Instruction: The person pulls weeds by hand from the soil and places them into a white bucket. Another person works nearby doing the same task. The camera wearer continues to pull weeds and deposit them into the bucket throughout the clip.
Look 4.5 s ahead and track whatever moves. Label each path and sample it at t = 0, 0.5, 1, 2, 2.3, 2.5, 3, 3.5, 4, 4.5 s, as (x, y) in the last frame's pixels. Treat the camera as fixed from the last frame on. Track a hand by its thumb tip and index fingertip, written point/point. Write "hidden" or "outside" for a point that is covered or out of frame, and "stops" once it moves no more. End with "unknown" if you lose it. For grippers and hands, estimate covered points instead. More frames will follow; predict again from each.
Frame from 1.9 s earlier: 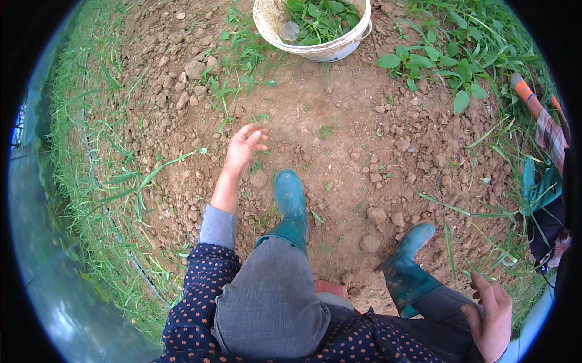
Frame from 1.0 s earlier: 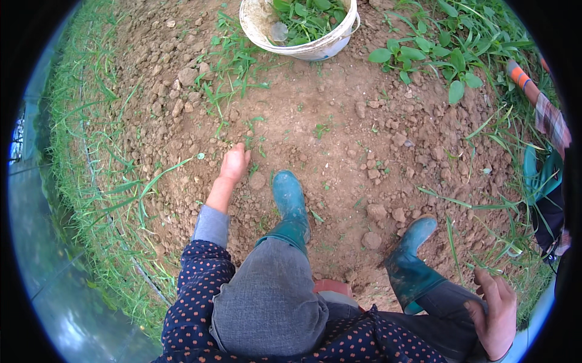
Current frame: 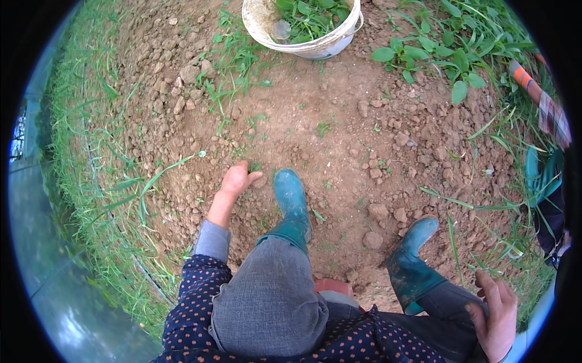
pinch of tiny weeds: hidden hidden hidden (260, 166) (260, 166) (265, 166) (272, 11) hidden hidden hidden
small grassy weed tuft: (323, 129) (323, 129) (323, 129) (323, 129) (323, 129) (323, 129) (323, 129) (333, 131) (285, 125) (261, 120)
left hand: (258, 172)/(247, 169) (239, 153)/(236, 157) (251, 110)/(250, 102) (252, 168)/(252, 164) (252, 168)/(253, 166) (256, 168)/(256, 166) (281, 37)/(273, 31) (333, 129)/(327, 128) (285, 129)/(283, 126) (218, 157)/(213, 157)

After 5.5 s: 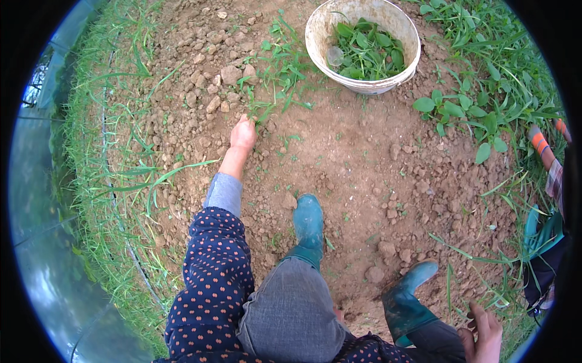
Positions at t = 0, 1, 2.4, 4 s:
small grassy weed tuft: (254, 122) (255, 109) (267, 103) hidden
left hand: (253, 126)/(253, 121) (248, 114)/(252, 103) (272, 106)/(267, 103) (252, 187)/(250, 193)
right hand: (469, 329)/(474, 302) (471, 323)/(475, 297) (474, 322)/(476, 295) (464, 345)/(483, 323)

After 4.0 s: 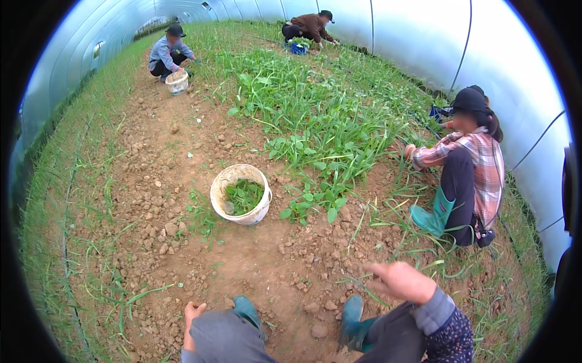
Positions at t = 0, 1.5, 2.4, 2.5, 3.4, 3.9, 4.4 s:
left hand: (199, 305)/(199, 309) (270, 325)/(268, 322) (293, 313)/(289, 313) (292, 314)/(287, 315) outside outside outside
right hand: (372, 287)/(368, 269) (411, 315)/(421, 315) (413, 310)/(421, 314) (413, 310)/(421, 314) (388, 339)/(398, 335) (381, 342)/(391, 339) (393, 329)/(388, 336)

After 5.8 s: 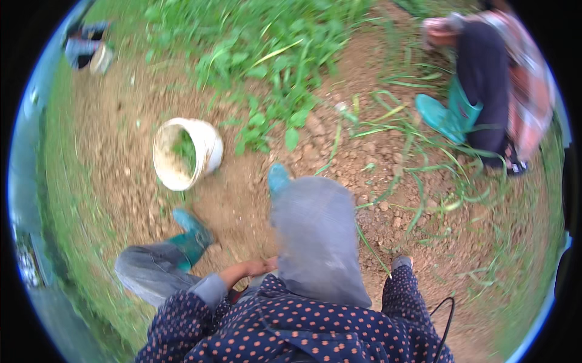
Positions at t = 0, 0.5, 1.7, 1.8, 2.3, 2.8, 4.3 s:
left hand: (276, 272)/(271, 274) (176, 196)/(174, 184) (135, 213)/(136, 210) (134, 212)/(136, 209) (134, 213)/(135, 210) (134, 212)/(135, 207) (145, 239)/(141, 221)
right hand: (393, 264)/(395, 263) (424, 256)/(426, 256) (427, 132)/(432, 133) (430, 129)/(434, 131) (422, 137)/(428, 137) (415, 139)/(419, 136) (158, 146)/(158, 130)

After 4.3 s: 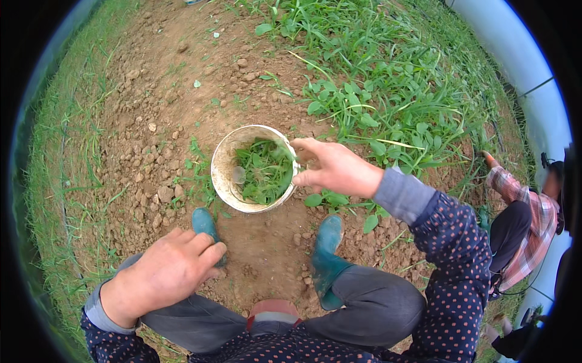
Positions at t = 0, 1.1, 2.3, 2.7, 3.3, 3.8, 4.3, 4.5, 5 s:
broad-leaved weed: (326, 198) (336, 196) (330, 197) (308, 153) (284, 142) (272, 158) hidden hidden hidden
left hand: (214, 276)/(221, 252) (196, 282)/(205, 259) (198, 282)/(207, 259) (198, 275)/(206, 253) stops
right hand: (294, 171)/(292, 145) (323, 208)/(329, 205) (318, 216)/(320, 218) (310, 167)/(311, 165) (288, 164)/(284, 150) (333, 211)/(335, 213) (337, 215)/(338, 216) (358, 184)/(360, 185) (352, 173)/(352, 174)

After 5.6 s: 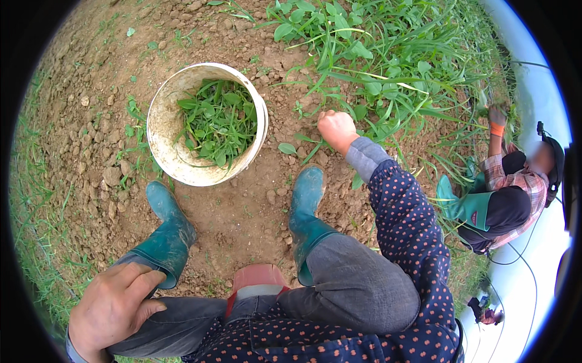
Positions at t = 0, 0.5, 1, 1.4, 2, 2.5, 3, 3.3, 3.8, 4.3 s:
handful of thin green weeds: (323, 116) (331, 96) (351, 97) (338, 87) (313, 102) (301, 101) (311, 88) (294, 76) (304, 52) (213, 135)
left hand: (162, 311)/(159, 280) (161, 312)/(157, 280) (160, 310)/(155, 279) (161, 311)/(156, 279) (160, 311)/(153, 280) (159, 310)/(152, 279) (158, 310)/(153, 278) (157, 311)/(151, 280) (151, 313)/(146, 280) (153, 311)/(146, 279)
right hand: (324, 123)/(326, 121) (332, 110)/(333, 107) (356, 101)/(356, 98) (330, 90)/(341, 90) (315, 113)/(315, 108) (300, 115)/(300, 112) (312, 95)/(313, 93) (293, 87)/(293, 84) (306, 59)/(307, 57) (244, 142)/(225, 112)

